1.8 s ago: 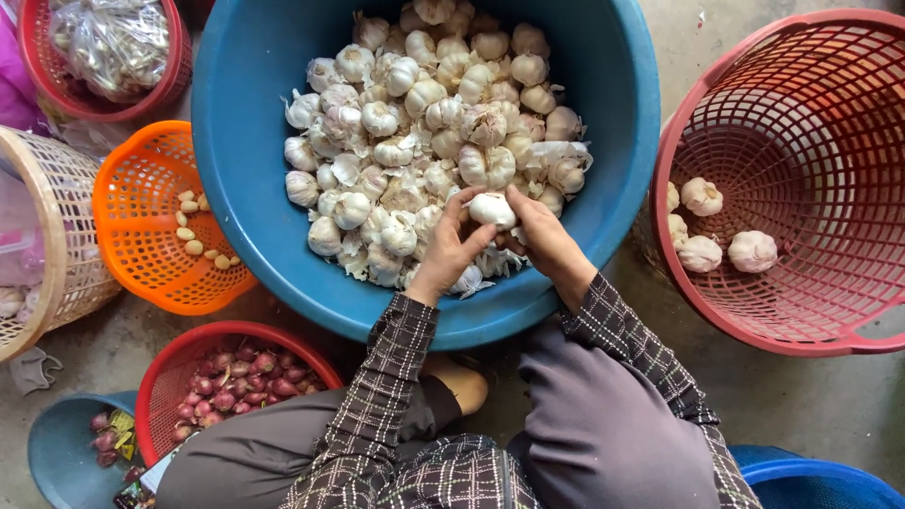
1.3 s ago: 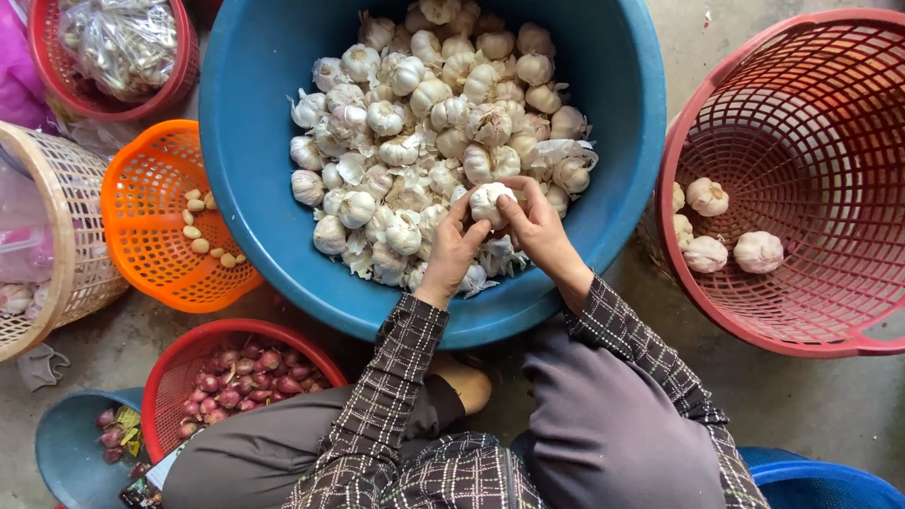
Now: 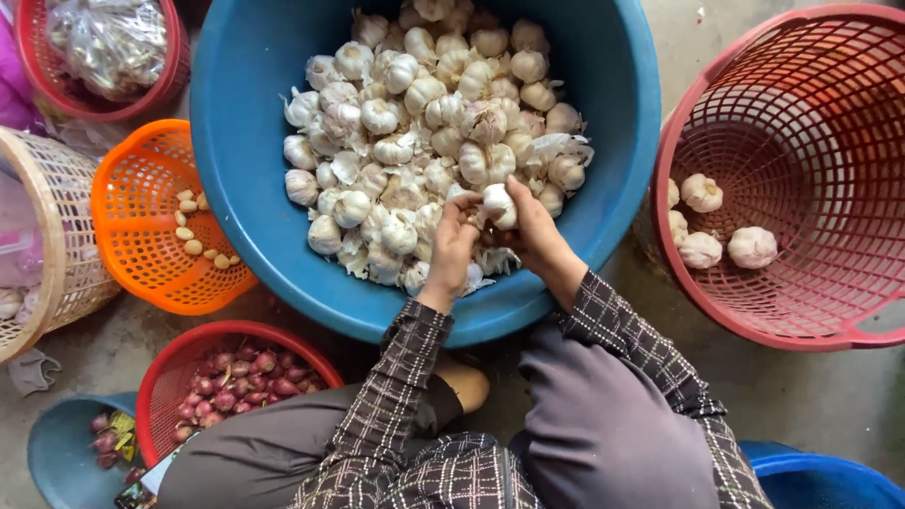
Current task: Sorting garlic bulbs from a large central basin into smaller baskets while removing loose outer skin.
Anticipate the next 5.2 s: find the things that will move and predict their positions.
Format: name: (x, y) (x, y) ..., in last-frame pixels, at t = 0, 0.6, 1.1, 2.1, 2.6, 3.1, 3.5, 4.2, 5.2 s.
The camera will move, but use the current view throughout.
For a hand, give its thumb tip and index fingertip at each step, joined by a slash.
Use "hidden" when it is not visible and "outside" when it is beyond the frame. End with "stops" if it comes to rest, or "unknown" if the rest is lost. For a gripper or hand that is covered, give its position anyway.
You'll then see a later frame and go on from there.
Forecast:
white garlic bulb: (499, 205) (547, 209) (490, 212) outside outside hidden hidden hidden hidden
white garlic bulb: hidden hidden hidden (413, 188) (465, 358) outside (600, 380) (482, 245) (449, 267)
plump white garlic bulb: hidden hidden hidden hidden hidden hidden (508, 171) (454, 213) (423, 226)
left hand: (476, 221)/(484, 198) (497, 233)/(518, 213) (476, 193)/(495, 222) (427, 229)/(428, 190) (467, 300)/(477, 228) (561, 410)/(579, 339) (484, 163)/(489, 143) (420, 174)/(430, 171) (441, 249)/(437, 188)
right hand: (510, 171)/(496, 203) (554, 171)/(545, 176) (504, 202)/(495, 198) (815, 440)/(828, 437) (768, 389)/(750, 388) (721, 436)/(707, 353) (634, 256)/(589, 252) (498, 195)/(483, 194) (460, 216)/(452, 194)

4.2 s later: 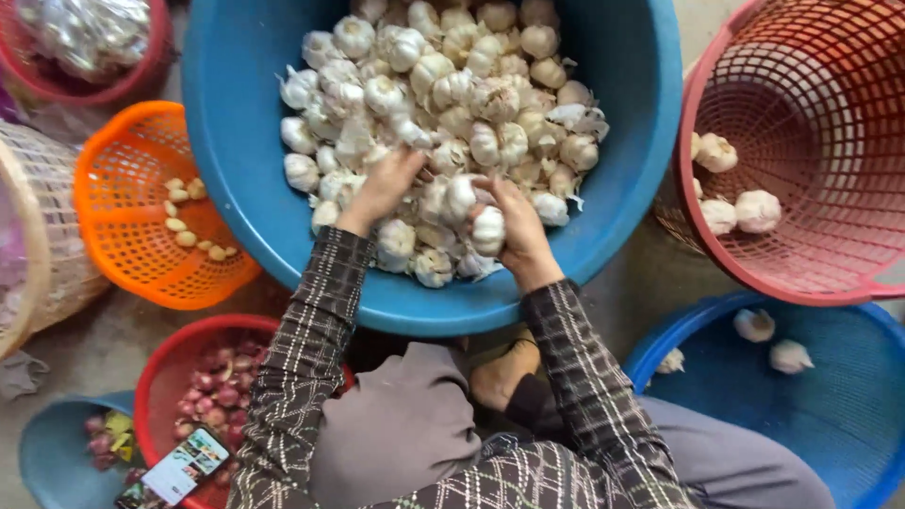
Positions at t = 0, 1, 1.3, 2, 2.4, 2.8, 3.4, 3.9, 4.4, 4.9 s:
white garlic bulb: (488, 229) (462, 247) (458, 254) (450, 268) (447, 266) (459, 270) (476, 275) (489, 279) (744, 386) (816, 456)
plump white garlic bulb: (460, 198) (427, 208) (416, 229) (420, 218) (434, 222) (427, 222) (423, 224) (466, 227) (716, 346) (723, 430)
left hand: (423, 162)/(433, 159) (447, 234)/(443, 174) (432, 204)/(443, 202) (423, 186)/(446, 191) (447, 206)/(442, 211) (435, 202)/(441, 209) (412, 190)/(438, 193) (443, 196)/(456, 194) (387, 195)/(371, 144) (405, 189)/(398, 155)
right hand: (500, 182)/(484, 182) (466, 201)/(457, 180) (434, 228)/(440, 214) (446, 239)/(450, 191) (431, 235)/(444, 182) (433, 244)/(442, 198) (461, 230)/(449, 191) (478, 231)/(469, 208) (711, 374)/(762, 337) (557, 260)/(573, 226)

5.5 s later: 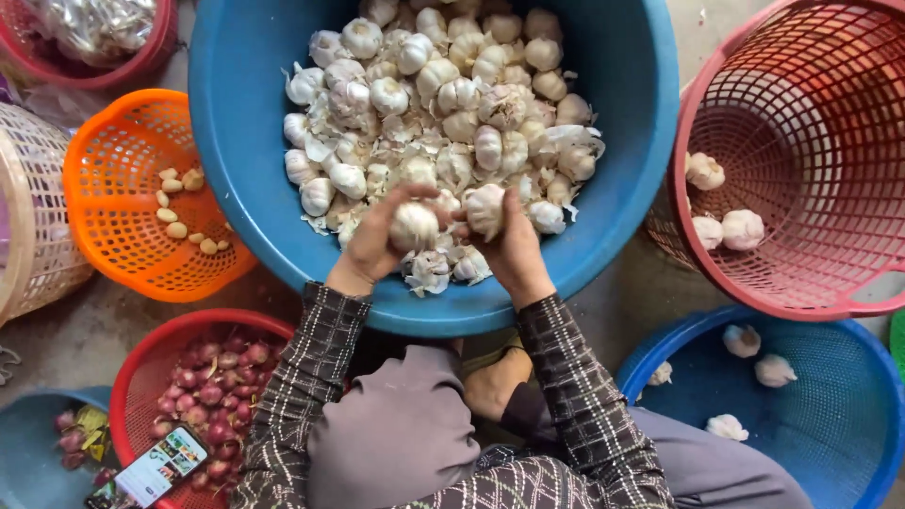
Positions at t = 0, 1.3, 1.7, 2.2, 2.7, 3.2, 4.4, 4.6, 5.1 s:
ribbed white garlic bulb: (413, 225) (441, 229) (744, 309) (775, 425) stops
large garlic bulb: hidden hidden (361, 175) (372, 175) (437, 209) (452, 221) (441, 161) (436, 127) (483, 172)
left hand: (414, 192)/(434, 191) (414, 177)/(458, 203) (359, 181)/(350, 153) (374, 189)/(369, 163) (443, 238)/(423, 166) (464, 251)/(459, 192) (440, 241)/(437, 246) (420, 153)/(413, 135) (453, 160)/(461, 128)
right hand: (512, 189)/(473, 197) (440, 243)/(445, 209) (728, 331)/(754, 287) (544, 260)/(540, 230) (464, 194)/(444, 187) (469, 188)/(459, 178) (465, 196)/(461, 207) (476, 187)/(477, 184) (512, 166)/(480, 173)

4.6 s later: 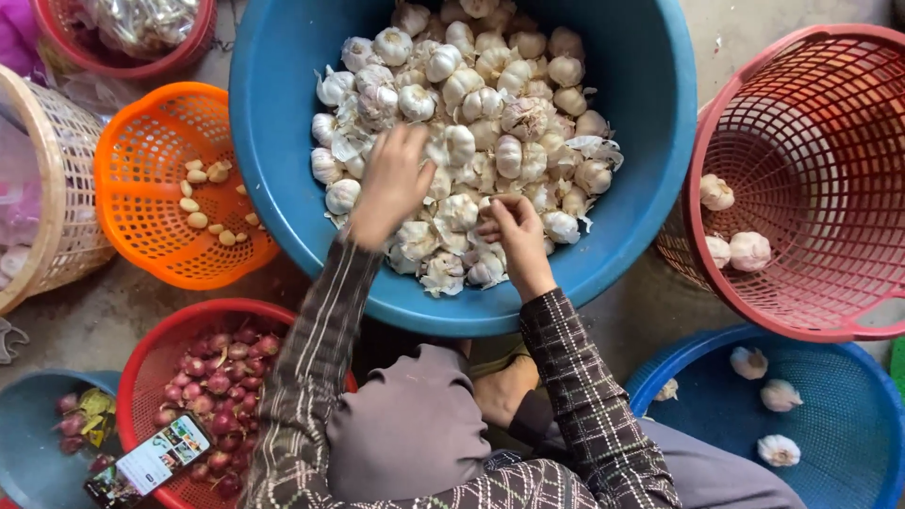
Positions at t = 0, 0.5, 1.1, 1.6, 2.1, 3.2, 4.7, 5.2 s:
large garlic bulb: (457, 144) (500, 190) (486, 199) (480, 199) (473, 209) (470, 151) (485, 200) (467, 192)
small beige garlic bulb: hidden hidden hidden (483, 248) (481, 257) hidden (482, 242) (731, 416)
left hand: (440, 168)/(434, 150) (473, 176)/(481, 147) (466, 237)/(484, 178) (461, 228)/(444, 241) (477, 221)/(474, 193) (446, 176)/(431, 185) (477, 209)/(474, 163) (467, 200)/(464, 173)
right hand: (492, 204)/(493, 201) (528, 186)/(497, 190) (476, 206)/(474, 193) (475, 217)/(488, 187) (492, 205)/(468, 221) (469, 221)/(476, 226) (508, 199)/(494, 199) (752, 378)/(772, 353)

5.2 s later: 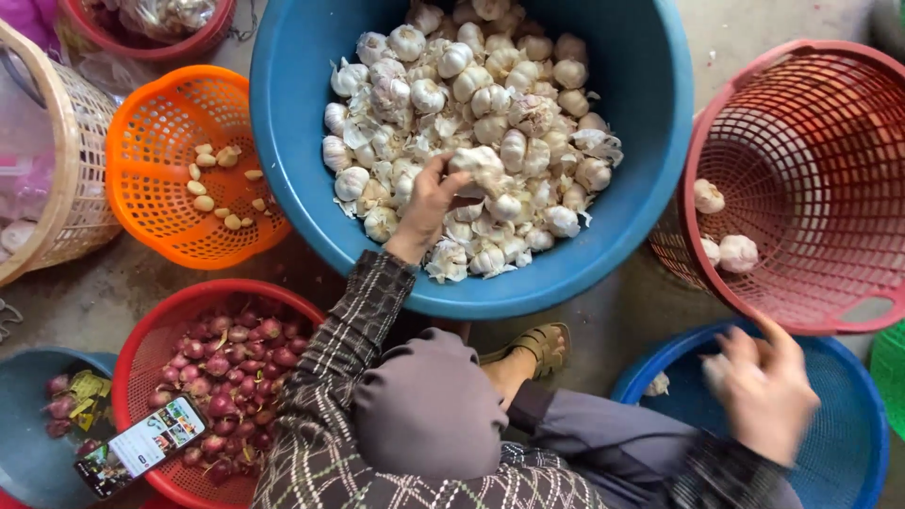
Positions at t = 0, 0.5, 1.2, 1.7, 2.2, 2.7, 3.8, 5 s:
large garlic bulb: (478, 167) (823, 244) (804, 196) stops
small beige garlic bulb: (718, 372) (793, 373) (835, 345) stops
pinkish garlic bulb: (533, 113) (540, 140) (549, 178) (546, 192) (642, 236) (753, 299) outside hidden
large white garlic bulb: hidden hidden hidden hidden hidden (506, 111) (602, 209) (571, 214)
left hand: (476, 177)/(471, 156) (553, 132)/(558, 104) (541, 180)/(541, 149) (535, 183)/(540, 157) (482, 137)/(489, 123) (487, 164)/(492, 144) (516, 196)/(522, 182) (530, 227)/(536, 197)
right hand: (735, 345)/(752, 323) (702, 386)/(704, 372) (565, 161)/(545, 163) (567, 168)/(535, 181) (640, 235)/(646, 221) (792, 307)/(747, 278) (795, 260)/(793, 233) (563, 190)/(538, 184)

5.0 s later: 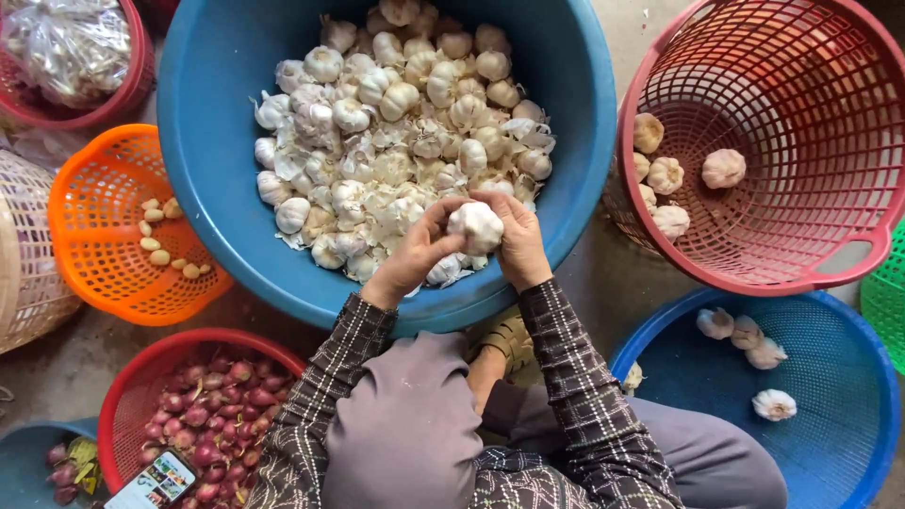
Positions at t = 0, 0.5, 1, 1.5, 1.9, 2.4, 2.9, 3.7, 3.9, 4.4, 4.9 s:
large white garlic bulb: (475, 226) (457, 210) (450, 189) (465, 202) (515, 222) (560, 186) (730, 109) (712, 87) stops
round white garlic bulb: (351, 115) (351, 115) (351, 115) (351, 115) (351, 115) (358, 116) (421, 116) (480, 207) (480, 210) (444, 221) (445, 233)
left hand: (465, 236)/(469, 202) (440, 204)/(442, 188) (431, 191)/(434, 169) (438, 208)/(443, 180) (459, 232)/(462, 177) (378, 135)/(377, 122) (426, 143)/(419, 101) (475, 226)/(477, 207) (479, 241)/(475, 203) (433, 191)/(451, 227) (444, 193)/(454, 222)
right hand: (499, 191)/(475, 187) (479, 208)/(463, 199) (462, 213)/(459, 216) (513, 188)/(503, 191) (480, 192)/(469, 195) (588, 180)/(550, 173) (480, 182)/(464, 186) (480, 181)/(464, 178) (497, 181)/(482, 190) (465, 202)/(454, 215) (447, 228)/(441, 190)

